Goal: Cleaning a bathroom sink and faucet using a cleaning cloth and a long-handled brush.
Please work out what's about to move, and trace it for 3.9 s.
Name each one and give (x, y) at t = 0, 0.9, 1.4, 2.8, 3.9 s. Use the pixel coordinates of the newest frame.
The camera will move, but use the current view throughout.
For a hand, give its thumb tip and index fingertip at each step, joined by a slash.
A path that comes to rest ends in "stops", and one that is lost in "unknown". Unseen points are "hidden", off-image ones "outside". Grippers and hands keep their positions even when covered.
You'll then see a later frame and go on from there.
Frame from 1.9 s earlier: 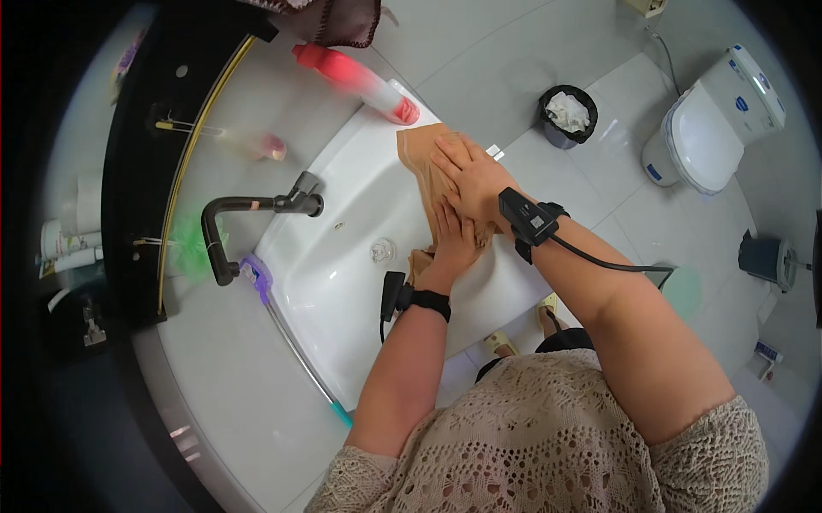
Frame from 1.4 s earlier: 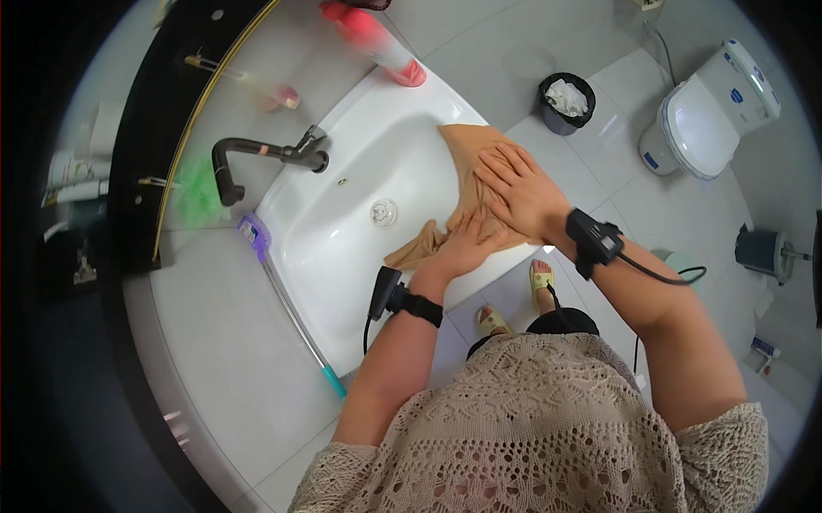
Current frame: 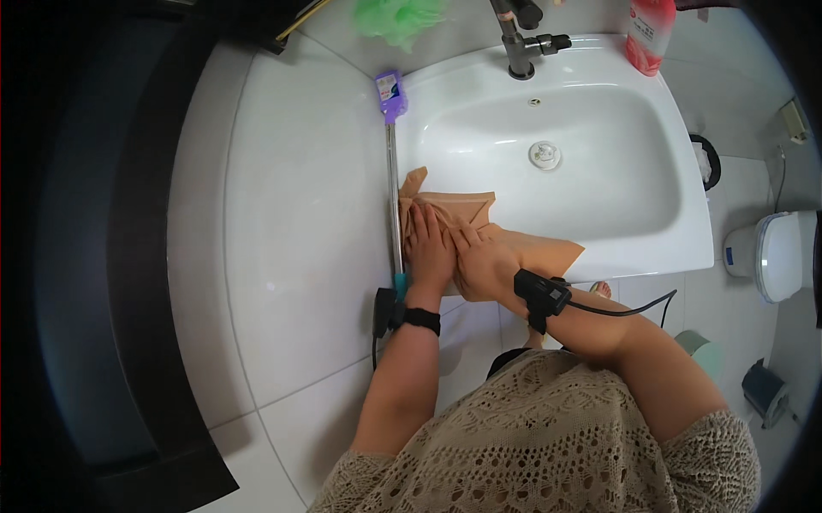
tan cleaning cloth: (480, 231) (457, 140) (476, 117) (565, 94) (642, 220)
left hand: (448, 229)/(426, 205) (456, 134)/(433, 108) (509, 114)/(494, 78) (621, 95)/(612, 70) (647, 288)/(668, 271)
right hand: (462, 272)/(459, 238) (603, 245)/(605, 226) (600, 243)/(602, 226) (594, 246)/(599, 234) (681, 293)/(682, 296)

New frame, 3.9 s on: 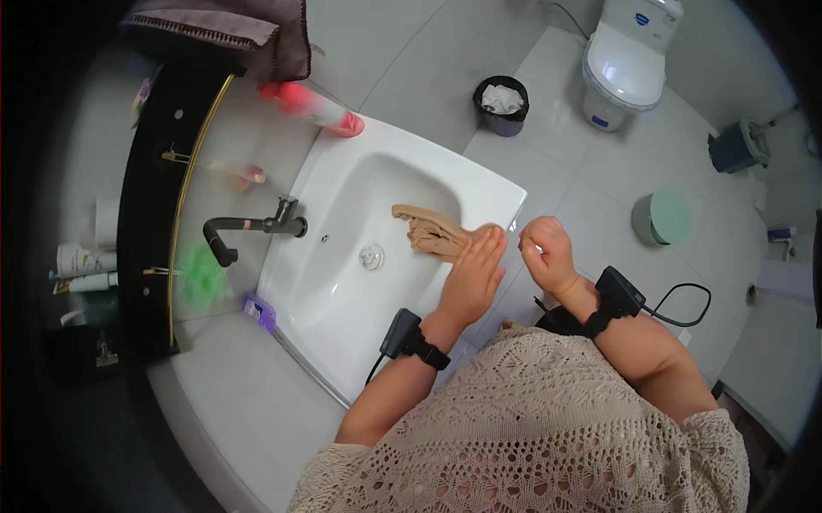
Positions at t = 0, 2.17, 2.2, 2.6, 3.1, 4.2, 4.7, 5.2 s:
tan cleaning cloth: (443, 236) (389, 167) (387, 171) (396, 251) (376, 278) (532, 185) (497, 253) (523, 229)
left hand: (501, 269)/(505, 238) (379, 362)/(384, 363) (379, 363)/(384, 364) (383, 365)/(384, 363) (389, 367)/(387, 363) (373, 351)/(374, 354) (371, 355)/(373, 354) (363, 374)/(366, 369)
right hand: (525, 242)/(528, 244) (426, 203)/(395, 188) (426, 210)/(397, 195) (413, 296)/(398, 272) (370, 306)/(351, 295) (534, 205)/(549, 195) (503, 245)/(490, 247) (522, 229)/(500, 225)

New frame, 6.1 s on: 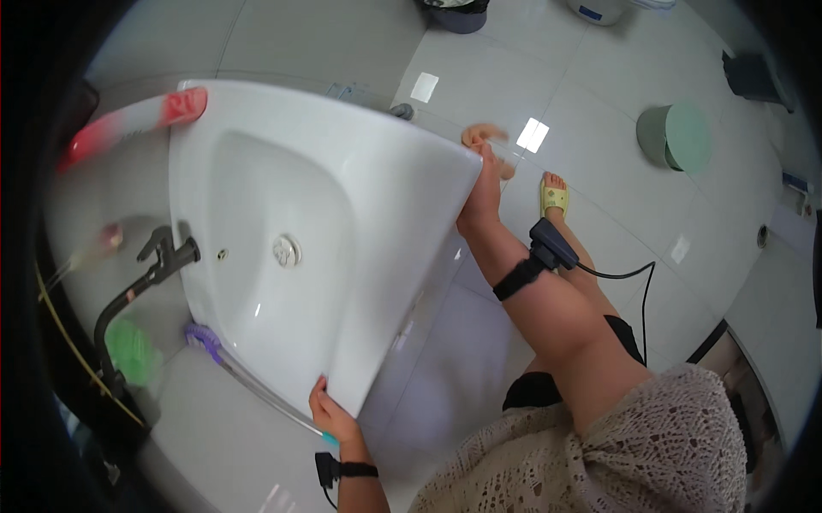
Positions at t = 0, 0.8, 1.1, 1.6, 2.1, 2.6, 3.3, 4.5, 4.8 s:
tan cleaning cloth: (485, 144) hidden hidden (383, 367) (422, 292) (412, 299) (427, 280) (403, 269) (413, 118)
left hand: (318, 392)/(323, 380) (330, 377)/(335, 364) (324, 389)/(328, 376) (324, 374)/(328, 362) (322, 374)/(325, 364) (322, 378)/(326, 367) (320, 375)/(325, 365) stops
right hand: (486, 146)/(469, 138) (467, 219)/(451, 213) (416, 287)/(397, 290) (382, 338)/(365, 338) (436, 257)/(420, 249) (415, 287)/(407, 275) (437, 252)/(412, 237) (390, 329)/(366, 319) (377, 188)/(345, 152)

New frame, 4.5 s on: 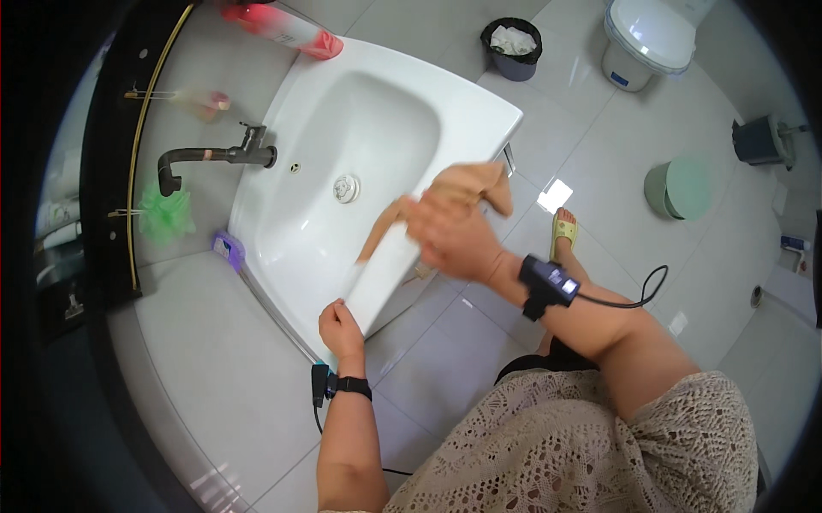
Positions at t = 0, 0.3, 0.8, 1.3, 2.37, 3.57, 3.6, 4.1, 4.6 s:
tan cleaning cloth: (452, 192) (484, 96) (373, 69) (371, 73) (396, 190) (279, 204) (280, 202) (355, 259) (394, 237)
left hand: (335, 306)/(339, 302) (337, 305)/(340, 303) (347, 312)/(349, 308) (349, 317)/(350, 311) (391, 196)/(412, 188) (223, 271)/(232, 266) (220, 273)/(230, 268) (301, 372)/(307, 363) (348, 258)/(347, 252)
right hand: (427, 242)/(412, 226) (451, 132)/(437, 106) (385, 89)/(361, 66) (397, 89)/(372, 70) (403, 191)/(382, 157) (351, 17)/(307, 24) (351, 21)/(312, 28) (522, 124)/(495, 130) (396, 177)/(383, 162)

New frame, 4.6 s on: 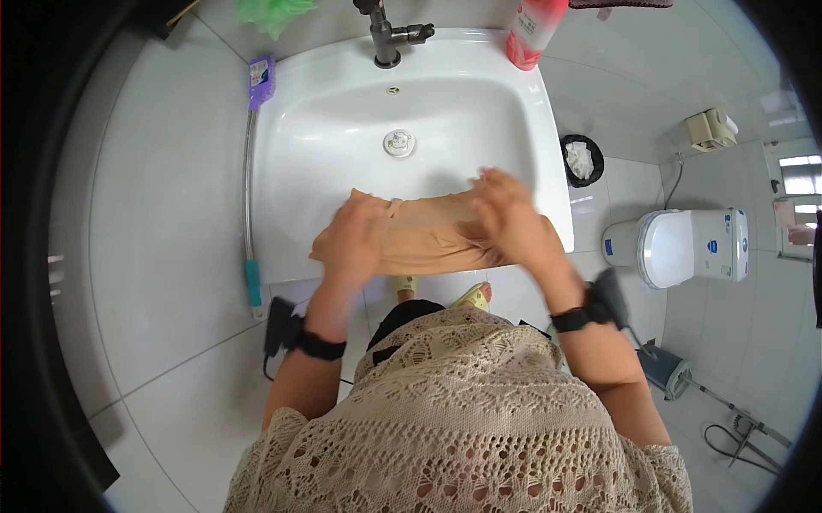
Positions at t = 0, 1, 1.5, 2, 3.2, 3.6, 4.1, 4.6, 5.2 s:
tan cleaning cloth: (430, 235) (364, 232) (463, 224) (496, 149) (498, 195) (394, 206) (485, 121) (431, 115) (330, 94)
left hand: (380, 212)/(375, 202) (338, 252)/(323, 232) (462, 248)/(451, 213) (383, 229)/(374, 219) (386, 229)/(377, 231) (383, 231)/(373, 211) (355, 238)/(349, 233) (366, 239)/(359, 234) (362, 243)/(356, 238)
right hand: (477, 204)/(477, 182) (355, 261)/(353, 226) (483, 253)/(485, 217) (522, 168)/(520, 136) (512, 225)/(518, 197) (392, 256)/(387, 224) (511, 100)/(504, 97) (399, 90)/(396, 91) (339, 71)/(339, 47)

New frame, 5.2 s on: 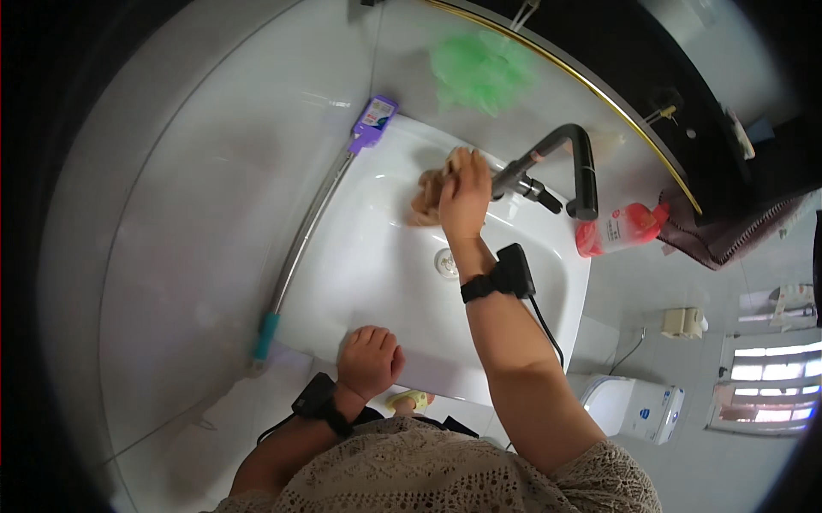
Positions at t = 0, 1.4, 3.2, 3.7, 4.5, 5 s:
tan cleaning cloth: (435, 192) (534, 260) (507, 379) (524, 356) (530, 322) (513, 389)
left hand: (395, 349)/(391, 342) (387, 345)/(386, 338) (514, 363)/(518, 336) (503, 358)/(500, 336) (505, 374)/(505, 349) (499, 367)/(501, 347)
right hand: (458, 177)/(470, 153) (537, 247)/(557, 228) (524, 367)/(550, 362) (550, 336)/(549, 335) (544, 313)/(547, 315) (520, 384)/(530, 379)

